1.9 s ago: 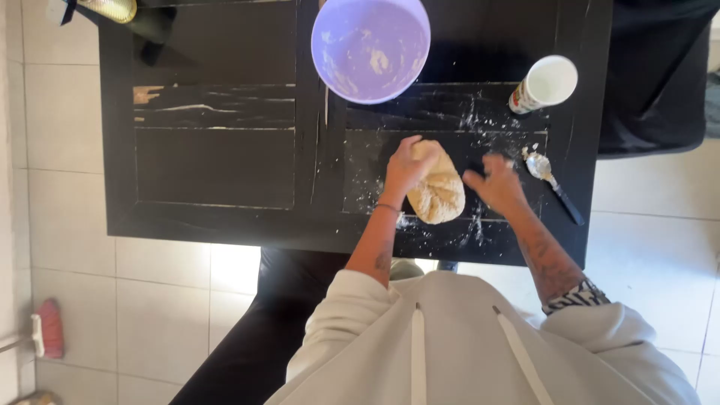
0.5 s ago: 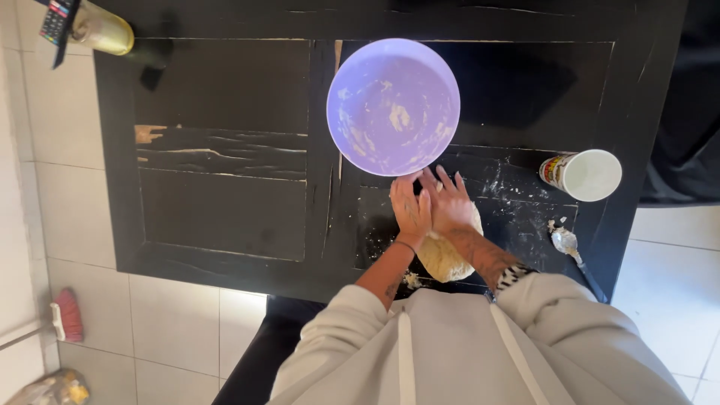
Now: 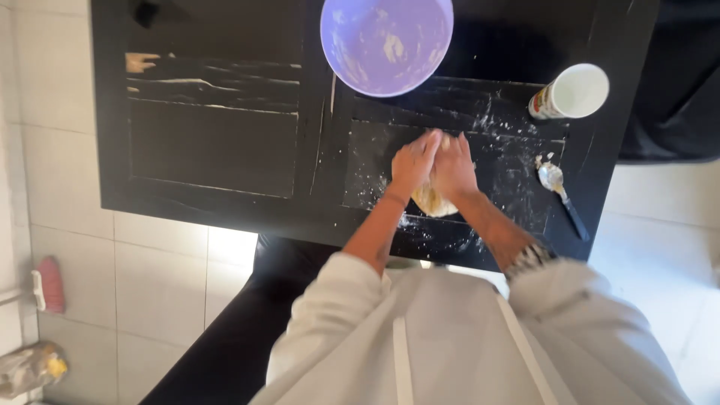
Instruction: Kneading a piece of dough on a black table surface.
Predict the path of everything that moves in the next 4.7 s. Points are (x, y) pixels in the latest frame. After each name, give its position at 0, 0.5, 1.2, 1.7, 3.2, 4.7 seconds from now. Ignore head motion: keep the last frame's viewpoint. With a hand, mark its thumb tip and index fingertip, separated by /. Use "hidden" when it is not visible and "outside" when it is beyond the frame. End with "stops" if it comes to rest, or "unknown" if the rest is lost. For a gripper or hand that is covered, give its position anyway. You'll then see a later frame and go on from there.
pale yellow dough: (438, 180) (448, 183) (426, 162) (428, 181) (433, 151) (417, 135)
left hand: (436, 139)/(435, 136) (436, 165)/(435, 159) (416, 115)/(403, 102) (427, 125)/(427, 141) (453, 95)/(453, 94) (469, 133)/(470, 102)
right hand: (429, 169)/(433, 142) (440, 170)/(440, 157) (429, 111)/(446, 85) (443, 163)/(439, 150) (460, 149)/(465, 135) (457, 168)/(458, 162)

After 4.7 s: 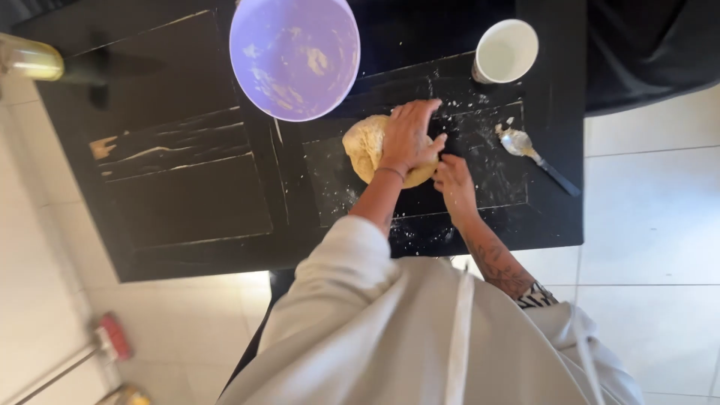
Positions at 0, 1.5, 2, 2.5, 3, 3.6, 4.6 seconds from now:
pale yellow dough: (389, 151) (389, 198) (408, 192) (414, 180) (404, 208) (400, 199) (400, 191)
left hand: (444, 136)/(437, 103) (422, 205)/(416, 189) (415, 170)/(411, 147) (409, 142)/(394, 119) (416, 209)/(406, 188) (384, 164)/(383, 149) (416, 134)/(409, 140)
right hand: (444, 169)/(445, 161) (398, 167)/(399, 150) (386, 145)/(390, 115) (405, 150)/(404, 126) (396, 187)/(402, 170) (400, 164)/(397, 155) (432, 181)/(421, 170)

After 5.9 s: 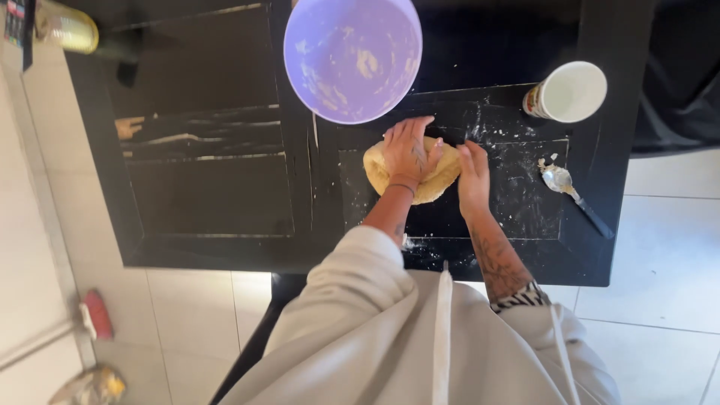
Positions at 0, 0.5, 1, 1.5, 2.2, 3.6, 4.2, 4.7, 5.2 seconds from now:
pale yellow dough: (412, 170) (397, 174) (394, 174) (399, 164) (423, 164) (430, 217) (431, 202) (432, 198) (439, 214)
left hand: (442, 143)/(432, 119) (438, 119)/(447, 113) (440, 175)/(433, 164) (457, 155)/(450, 126) (390, 150)/(382, 144) (444, 208)/(443, 199) (415, 138)/(410, 128) (396, 150)/(402, 143) (429, 192)/(431, 190)
right hand: (460, 156)/(461, 147) (436, 198)/(432, 173) (468, 194)/(467, 183) (463, 158)/(462, 150) (435, 168)/(454, 163) (415, 212)/(417, 198) (408, 164)/(413, 130) (419, 185)/(421, 164) (436, 194)/(437, 189)

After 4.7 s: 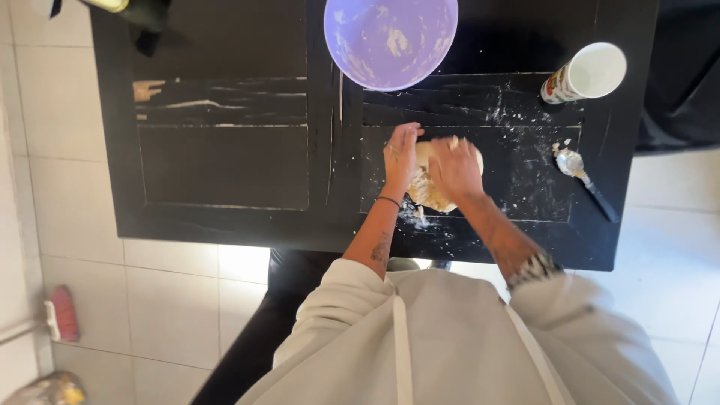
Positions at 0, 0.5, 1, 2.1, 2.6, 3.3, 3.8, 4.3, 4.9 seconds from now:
pale yellow dough: (443, 177) (451, 187) (443, 186) (430, 180) (436, 167) (438, 146) (428, 178) (434, 193) (432, 188)
left hand: (411, 128)/(415, 124) (443, 165)/(443, 167) (434, 145)/(431, 129) (453, 144)/(446, 141) (446, 143)/(442, 134) (473, 102)/(457, 76) (421, 133)/(420, 136) (416, 165)/(420, 163) (453, 167)/(447, 144)
right hand: (432, 162)/(434, 143) (451, 165)/(452, 161) (440, 149)/(444, 126) (465, 177)/(458, 163) (475, 168)/(478, 152) (457, 148)/(473, 143) (464, 171)/(476, 156) (417, 164)/(422, 154) (416, 175)/(421, 145)

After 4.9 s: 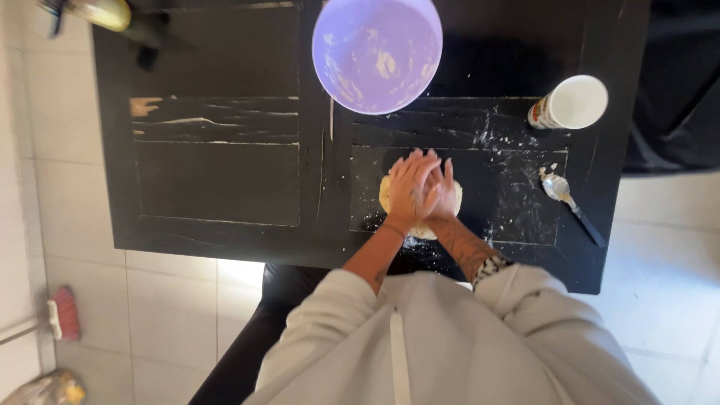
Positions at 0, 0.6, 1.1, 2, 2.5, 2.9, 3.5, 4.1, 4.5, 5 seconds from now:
pale yellow dough: (421, 202) (424, 190) (413, 206) (407, 196) (410, 172) (398, 187) (394, 182) (407, 171) (415, 175) (419, 174)
left hand: (441, 184)/(435, 160) (432, 125)/(416, 103) (458, 175)/(450, 178) (442, 176)/(443, 144) (449, 122)/(452, 111) (462, 177)/(450, 176) (455, 191)/(455, 164) (463, 145)/(461, 120) (410, 131)/(419, 121) (399, 169)/(380, 153)
right hand: (406, 188)/(412, 158) (414, 154)/(421, 123) (448, 224)/(440, 220) (461, 162)/(463, 151) (446, 173)/(452, 153) (469, 190)/(471, 178) (478, 167)/(483, 157) (461, 167)/(454, 158) (408, 164)/(422, 142) (429, 192)/(453, 173)

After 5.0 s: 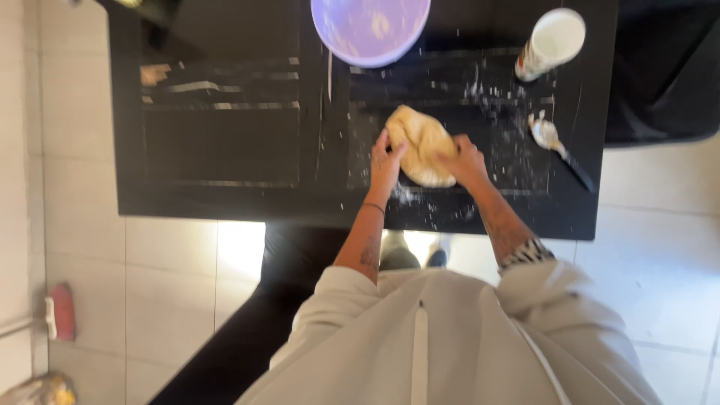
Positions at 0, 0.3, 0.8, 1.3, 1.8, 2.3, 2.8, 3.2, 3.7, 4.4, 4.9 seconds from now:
pale yellow dough: (422, 147) (433, 152) (440, 168) (427, 166) (428, 170) (432, 152) (434, 167) (441, 173) (433, 163) (428, 130) (429, 149)
left hand: (403, 141)/(385, 129) (404, 117)/(404, 116) (430, 121)/(425, 139) (465, 157)/(462, 148) (443, 159)/(448, 142) (441, 96)/(436, 75) (448, 128)/(441, 142) (433, 143)/(431, 137) (427, 131)/(426, 118) (431, 89)/(421, 70) (438, 130)/(435, 131)
right hand: (431, 163)/(455, 146) (447, 167)/(470, 159) (438, 100)/(436, 108) (421, 168)/(422, 145) (413, 166)/(412, 141) (421, 127)/(427, 97) (440, 141)/(444, 147) (437, 151)/(442, 148) (429, 132)/(434, 125) (439, 95)/(441, 96) (447, 137)/(447, 141)

